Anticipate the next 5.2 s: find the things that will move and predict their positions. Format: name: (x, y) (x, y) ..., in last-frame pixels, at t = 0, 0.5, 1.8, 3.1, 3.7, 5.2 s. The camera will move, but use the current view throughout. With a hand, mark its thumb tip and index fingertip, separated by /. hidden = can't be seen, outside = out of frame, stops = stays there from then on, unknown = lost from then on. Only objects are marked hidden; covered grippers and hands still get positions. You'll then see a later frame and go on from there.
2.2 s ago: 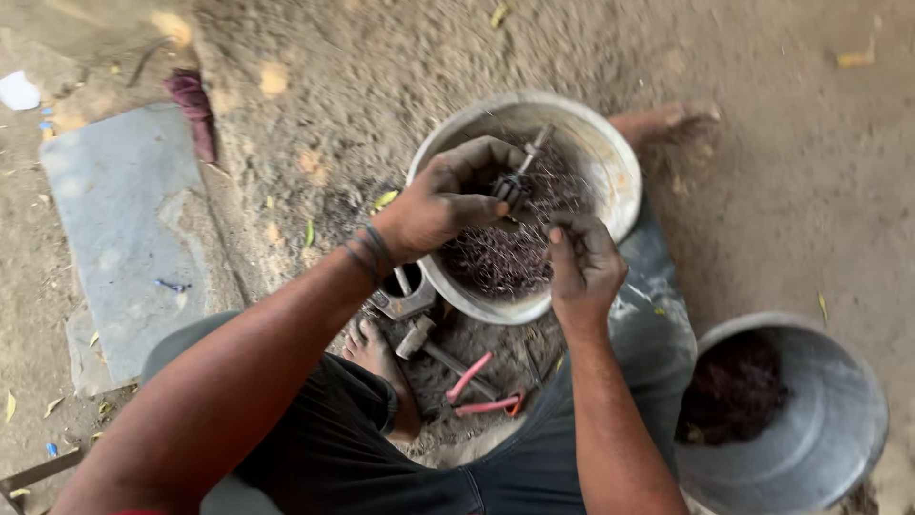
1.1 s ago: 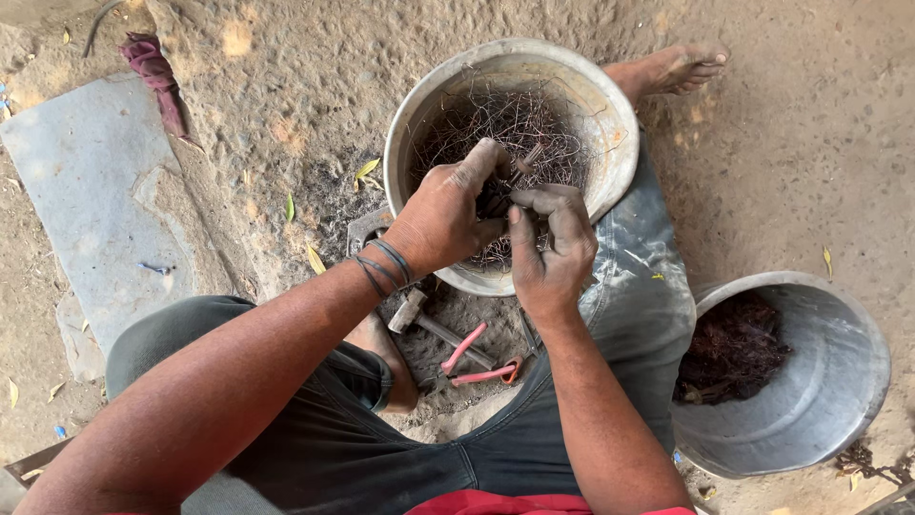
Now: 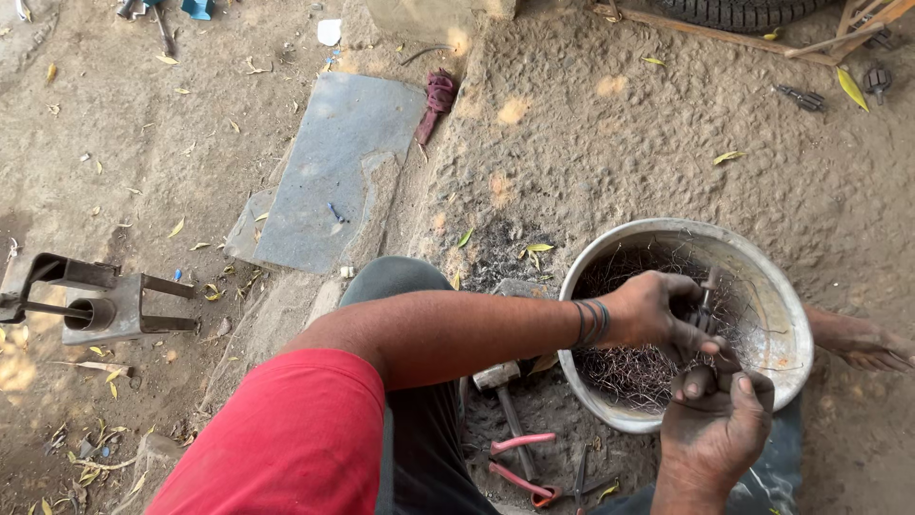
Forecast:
small motor armature with metal shaft: (699, 319) (694, 325) (659, 300) (630, 322) (651, 328) (650, 327)
left hand: (712, 353)/(706, 311) (702, 366)/(698, 305) (666, 337)/(659, 294) (632, 362)/(654, 309) (639, 356)/(679, 325) (631, 354)/(681, 317)
right hand: (743, 379)/(740, 375) (705, 361)/(714, 354) (671, 350)/(670, 343) (692, 359)/(689, 358) (680, 352)/(683, 349) (656, 347)/(671, 333)

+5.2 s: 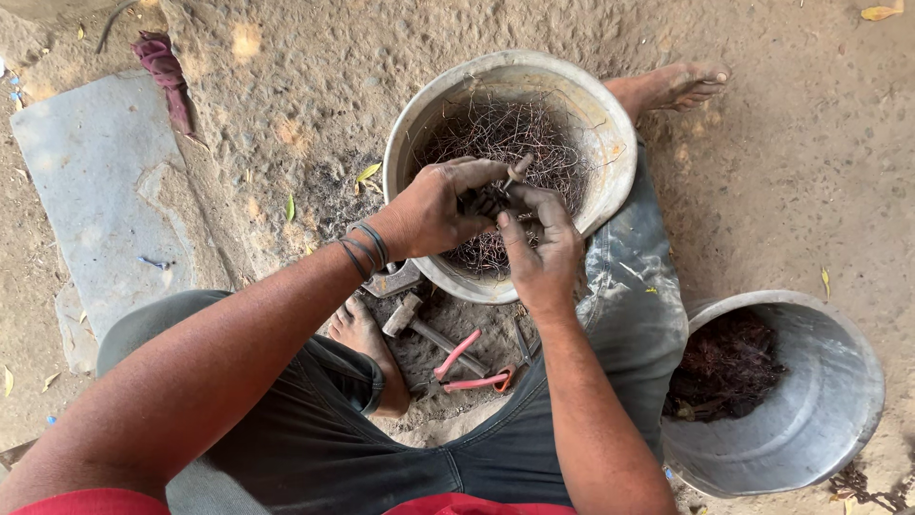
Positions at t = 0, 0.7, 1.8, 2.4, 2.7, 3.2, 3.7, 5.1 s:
small motor armature with metal shaft: (490, 199) (492, 208) (482, 176) (461, 183) (430, 116) (480, 177) (474, 181) (485, 186)
left hand: (489, 233)/(509, 172) (491, 235)/(516, 177) (474, 174)/(490, 157) (494, 226)/(464, 179) (470, 127)/(433, 109) (481, 197)/(489, 166) (495, 214)/(467, 177) (484, 201)/(500, 170)
right hand: (503, 215)/(512, 192) (505, 213)/(512, 204) (530, 218)/(533, 217) (584, 194)/(585, 198) (518, 210)/(522, 215) (492, 220)/(484, 207) (552, 197)/(540, 204) (532, 198)/(529, 199)

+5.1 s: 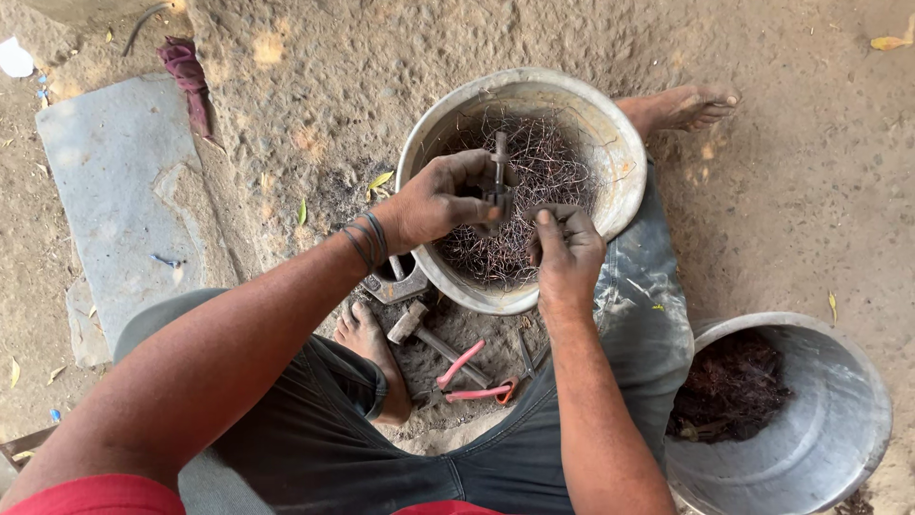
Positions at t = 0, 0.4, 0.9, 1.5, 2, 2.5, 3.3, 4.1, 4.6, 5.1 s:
small motor armature with metal shaft: (496, 197) (488, 212) (481, 180) (488, 189) (492, 213) (492, 224) (500, 215) (486, 178) (519, 143) (562, 98)
left hand: (495, 212)/(511, 183) (491, 243)/(495, 199) (481, 192)/(487, 167) (491, 216)/(494, 178) (499, 252)/(504, 196) (496, 258)/(497, 208) (511, 250)/(515, 203) (505, 185)/(492, 176) unknown
right hand: (541, 211)/(538, 212) (534, 224)/(529, 218) (513, 223)/(521, 222) (531, 213)/(561, 190) (514, 224)/(516, 216) (511, 224)/(515, 224) (524, 227)/(520, 224) (493, 244)/(496, 245) (450, 318)/(453, 312) (473, 391)/(477, 363)

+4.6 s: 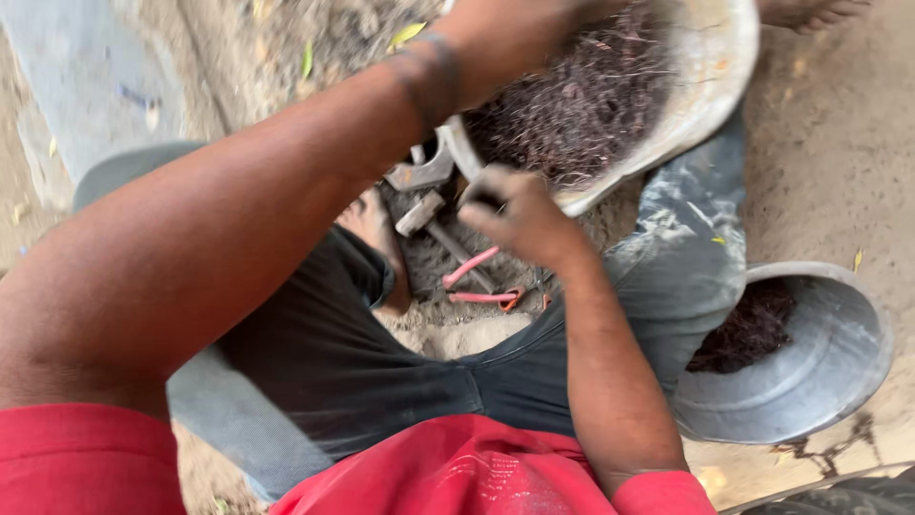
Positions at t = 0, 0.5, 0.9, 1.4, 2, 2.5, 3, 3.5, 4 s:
small motor armature with metal shaft: outside outside outside outside (550, 14) (544, 38) outside (578, 5) (592, 13)
pink-handled pliers: (469, 285) (475, 289) (443, 228) (576, 166) (632, 139) (574, 130) (554, 133) (667, 113) (684, 117)
right hand: (470, 216)/(473, 210) (471, 293)/(478, 266) (468, 241)/(483, 236) (580, 236)/(564, 193) (583, 168)/(588, 140) (546, 164)/(558, 155) (531, 171)/(543, 161) (635, 129)/(643, 122) (643, 148)/(664, 120)

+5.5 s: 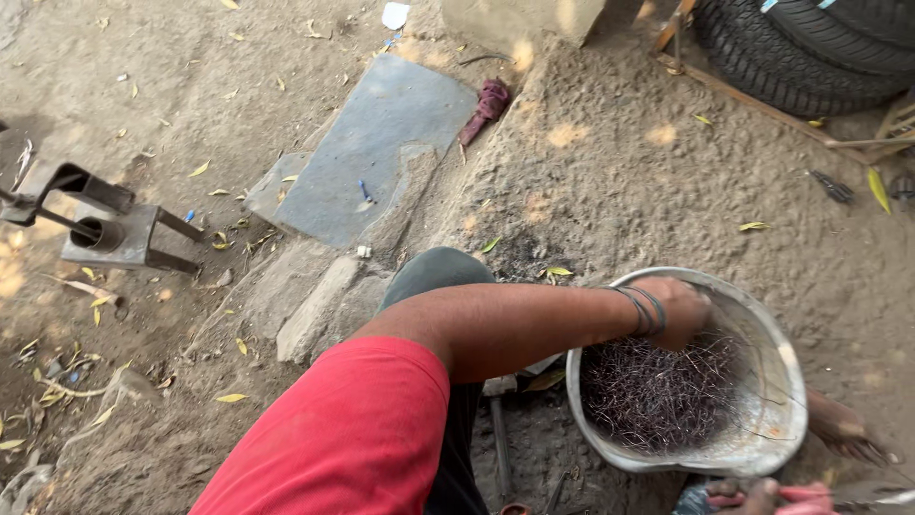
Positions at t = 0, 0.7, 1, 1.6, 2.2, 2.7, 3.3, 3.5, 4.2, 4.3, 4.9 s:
small motor armature with metal shaft: hidden (674, 219) (685, 225) (687, 235) (658, 343) (657, 325) (673, 299) (660, 309) (663, 327) stops
pink-handled pliers: (808, 499) (762, 467) (720, 469) (584, 415) (507, 427) stops
left hand: (682, 332)/(685, 328) (702, 187)/(686, 201) (712, 192)/(693, 199) (707, 185)/(704, 229) (687, 340)/(661, 347) (695, 325)/(675, 316) (701, 295)/(700, 291) (692, 274)/(684, 306) (701, 317)/(680, 331) (689, 339)/(657, 345) (680, 359)/(671, 334)
right hand: (784, 464)/(822, 478) (713, 454)/(716, 462) (702, 452)/(713, 458) (580, 443)/(577, 447) (648, 372)/(662, 361) (625, 379)/(623, 371) (660, 396)/(656, 398) (694, 407)/(686, 403) (727, 418)/(720, 413) (745, 432)/(736, 423) (641, 384)/(655, 381)

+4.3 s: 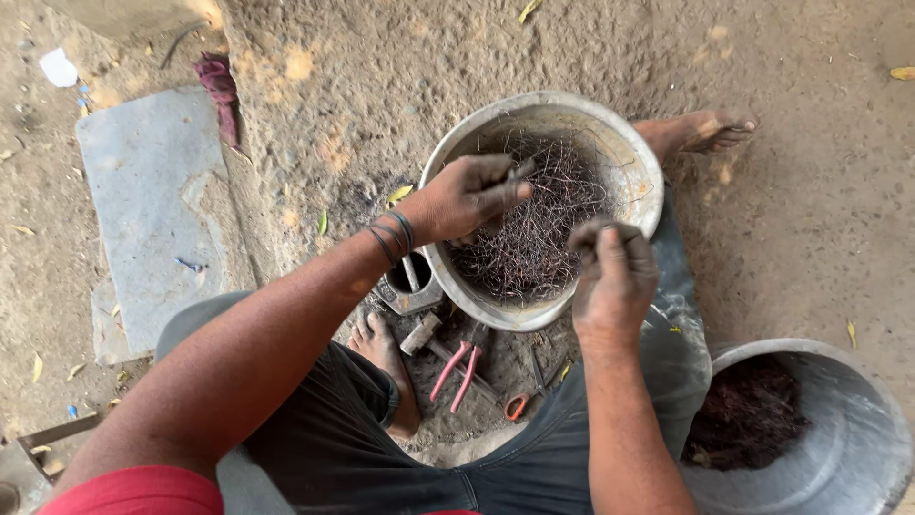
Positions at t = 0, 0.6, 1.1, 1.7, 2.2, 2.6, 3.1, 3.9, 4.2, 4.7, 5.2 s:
small motor armature with metal shaft: (496, 197) (500, 197) (486, 192) (518, 291) (501, 223) (485, 159) (510, 193) (516, 204) (518, 208) (529, 148) (550, 157)
left hand: (519, 186)/(506, 207) (527, 207)/(508, 190) (495, 158)/(510, 168) (545, 290)/(545, 291) (527, 227)/(508, 222) (496, 179)/(501, 168) (497, 191)/(530, 159) (510, 200)/(527, 169) (509, 201)/(524, 174) (542, 169)/(545, 147) (547, 191)/(567, 125)
right hand: (610, 227)/(600, 225) (519, 248)/(530, 236) (545, 235)/(547, 243) (693, 256)/(673, 280) (520, 248)/(518, 237) (550, 230)/(554, 212) (530, 242)/(527, 241) (538, 247)/(537, 233) (533, 252)/(531, 245) (445, 376)/(465, 366) (454, 344)/(485, 326)

